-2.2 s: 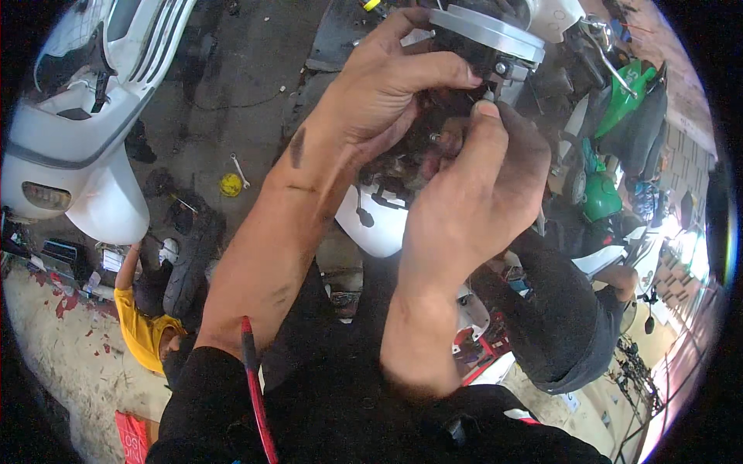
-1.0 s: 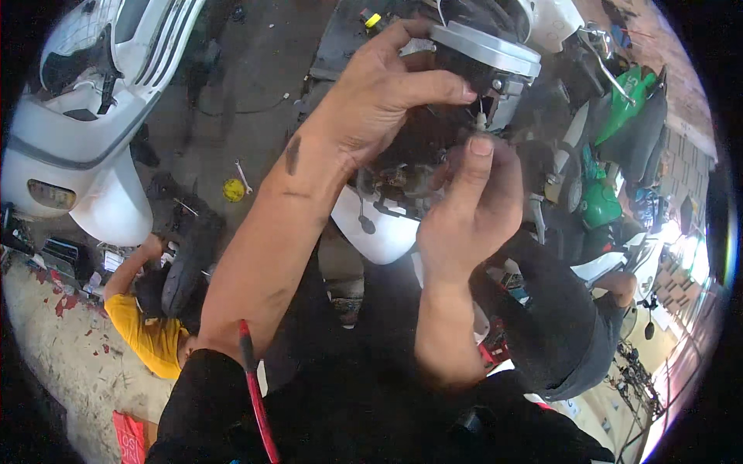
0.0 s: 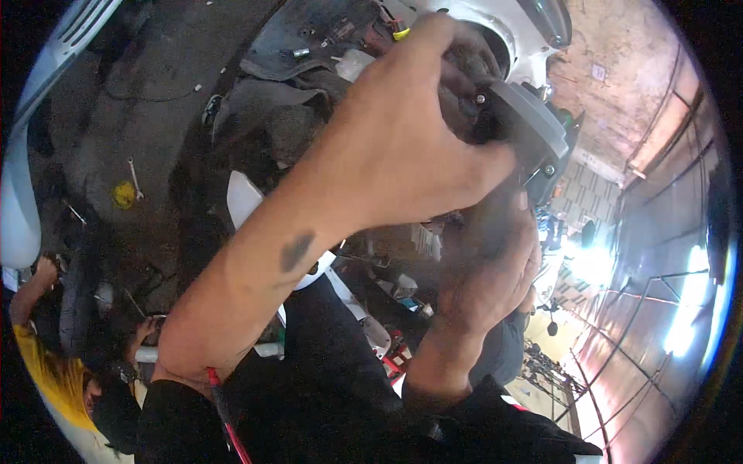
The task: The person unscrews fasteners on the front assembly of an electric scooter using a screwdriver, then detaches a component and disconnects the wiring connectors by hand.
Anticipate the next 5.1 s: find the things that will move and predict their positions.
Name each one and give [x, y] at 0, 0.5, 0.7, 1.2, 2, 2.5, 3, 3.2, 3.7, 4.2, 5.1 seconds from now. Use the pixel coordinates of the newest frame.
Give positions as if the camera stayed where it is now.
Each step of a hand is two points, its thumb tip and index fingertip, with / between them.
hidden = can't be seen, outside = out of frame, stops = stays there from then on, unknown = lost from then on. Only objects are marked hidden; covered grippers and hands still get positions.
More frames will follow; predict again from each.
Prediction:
silver-rimmed headlight assembly: [520, 137] [520, 134] [519, 132] [505, 130] [495, 123] [497, 123] [514, 129] [511, 127] [511, 125] [521, 128] [498, 120]
left hand: [503, 137]/[480, 66] [518, 165]/[506, 102] [511, 165]/[503, 103] [490, 159]/[482, 94] [491, 146]/[473, 86] [487, 139]/[471, 82] [460, 179]/[441, 140] [468, 204]/[455, 178] [467, 193]/[456, 175] [464, 190]/[486, 152] [455, 195]/[473, 146]
right hand: [524, 194]/[497, 188] [519, 198]/[497, 203] [513, 198]/[491, 195] [497, 197]/[467, 192] [469, 184]/[466, 187] [469, 173]/[485, 166] [558, 165]/[576, 137] [549, 164]/[564, 124] [545, 149]/[532, 129] [545, 150]/[573, 104] [521, 138]/[546, 107]

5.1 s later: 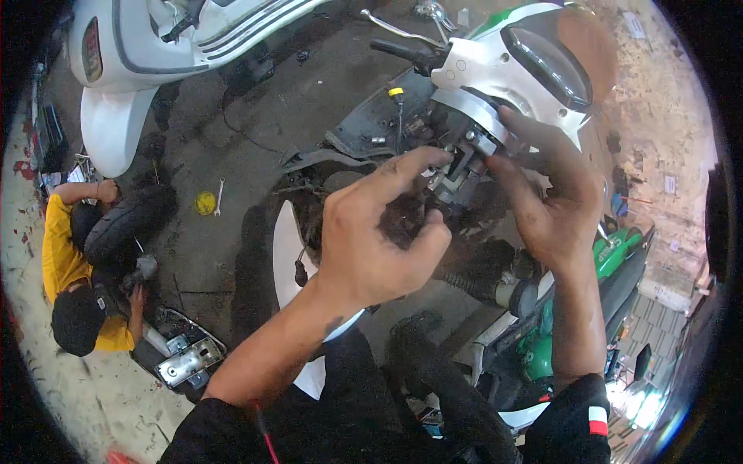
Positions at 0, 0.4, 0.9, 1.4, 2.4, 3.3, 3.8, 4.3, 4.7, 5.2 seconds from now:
left hand: [427, 209]/[434, 153] [451, 190]/[446, 161] [443, 188]/[440, 163] [434, 188]/[426, 173] [431, 183]/[419, 134] [399, 216]/[397, 179] [413, 201]/[401, 165] [417, 201]/[409, 160] [389, 168]/[391, 151] [402, 199]/[396, 193]
right hand: [501, 159]/[508, 114] [508, 158]/[513, 110] [506, 163]/[514, 115] [498, 167]/[498, 98] [496, 189]/[516, 119] [542, 294]/[555, 274] [529, 292]/[544, 273] [515, 287]/[533, 267] stops

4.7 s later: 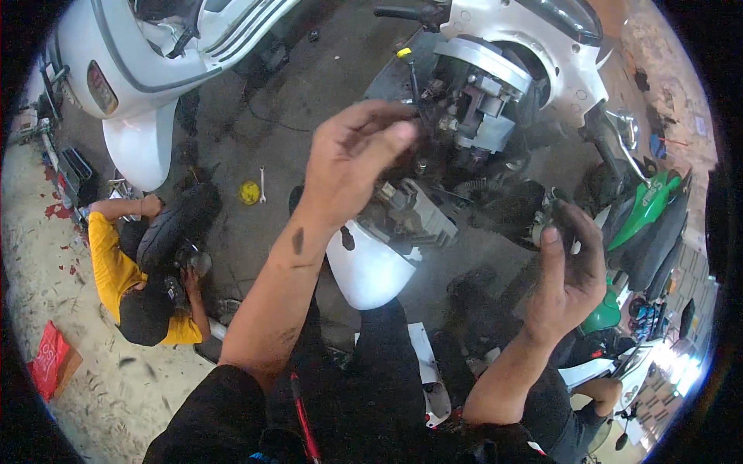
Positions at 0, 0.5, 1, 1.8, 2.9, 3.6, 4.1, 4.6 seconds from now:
silver-rimmed headlight assembly: [481, 90] [481, 90] [481, 90] [478, 92] [472, 78] stops
black and silver switch unit with short cable: hidden hidden hidden hidden [326, 137] [326, 137] [326, 137] [308, 130]
left hand: [406, 127]/[407, 112] [426, 155]/[421, 150] [399, 151]/[397, 135] [442, 123]/[433, 49] [310, 153]/[304, 145] [335, 232]/[344, 233] [329, 229]/[332, 225] [320, 144]/[324, 145]
right hand: [549, 229]/[564, 207] [548, 224]/[561, 206] [547, 224]/[560, 205] [529, 203]/[543, 198] [545, 211]/[557, 204] [403, 261]/[412, 248] [351, 234]/[351, 237] [317, 259]/[329, 243]

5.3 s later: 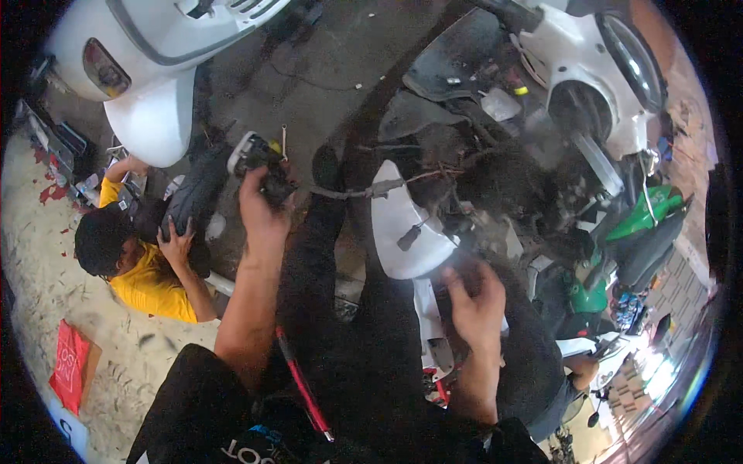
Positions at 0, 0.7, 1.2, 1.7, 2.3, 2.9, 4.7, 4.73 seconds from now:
black cable with yellow-banded plug: [521, 90] [521, 90] [521, 90] [521, 90] [521, 90] [521, 90] [442, 188] [449, 180]
black and silver switch unit with short cable: [262, 165] [302, 109] [304, 100] [285, 112] [265, 127] [354, 109] [357, 93] [357, 93]
wiring harness lead with black socket: [389, 184] [416, 180] [399, 150] [407, 153] [424, 159] hidden [413, 166] [413, 161]
left hand: [265, 164]/[273, 159] [285, 86]/[291, 75] [288, 79]/[303, 79] [407, 166]/[397, 153] [330, 131]/[323, 138] [353, 103]/[346, 100] [432, 186]/[442, 166] [432, 186]/[442, 165]
right hand: [449, 270]/[457, 257] [433, 208]/[442, 164] [406, 168]/[414, 149] [406, 166]/[412, 163] [431, 159]/[437, 146] [440, 158]/[446, 143] [475, 209]/[482, 172] [475, 214]/[480, 171]

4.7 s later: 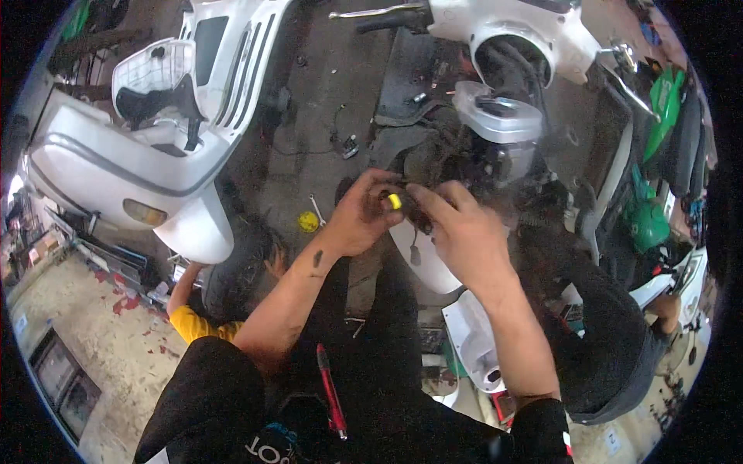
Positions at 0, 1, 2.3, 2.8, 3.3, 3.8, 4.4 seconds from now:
black cable with yellow-banded plug: [395, 202] [413, 216] [418, 208] [423, 220] [423, 218] [427, 210] [427, 209]
wiring harness lead with black socket: [401, 188] [407, 211] [415, 211] [417, 214] [411, 212] [417, 215] [421, 211]
left hand: [401, 208]/[403, 187] [407, 223]/[407, 207] [414, 220]/[414, 205] [411, 220]/[414, 201] [406, 217]/[407, 199] [408, 225]/[408, 206] [410, 224]/[412, 203]
right hand: [437, 216]/[417, 181] [432, 213]/[447, 217] [434, 209]/[446, 214] [444, 221]/[439, 216] stops

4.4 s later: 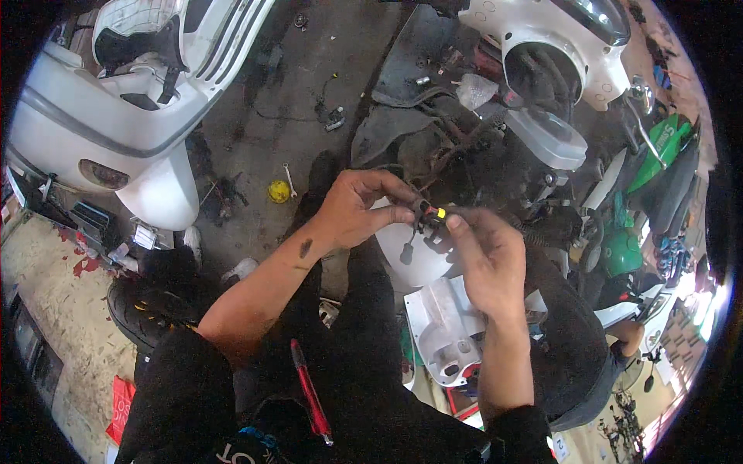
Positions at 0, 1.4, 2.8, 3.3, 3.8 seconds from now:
left hand: [408, 221]/[414, 198] [410, 211]/[420, 199] [351, 202]/[329, 175] [348, 301]/[334, 290] [322, 312]/[312, 304]
right hand: [456, 214]/[445, 215] [452, 219]/[451, 213] [451, 345]/[450, 340] [493, 300]/[490, 301] [526, 265]/[528, 259]

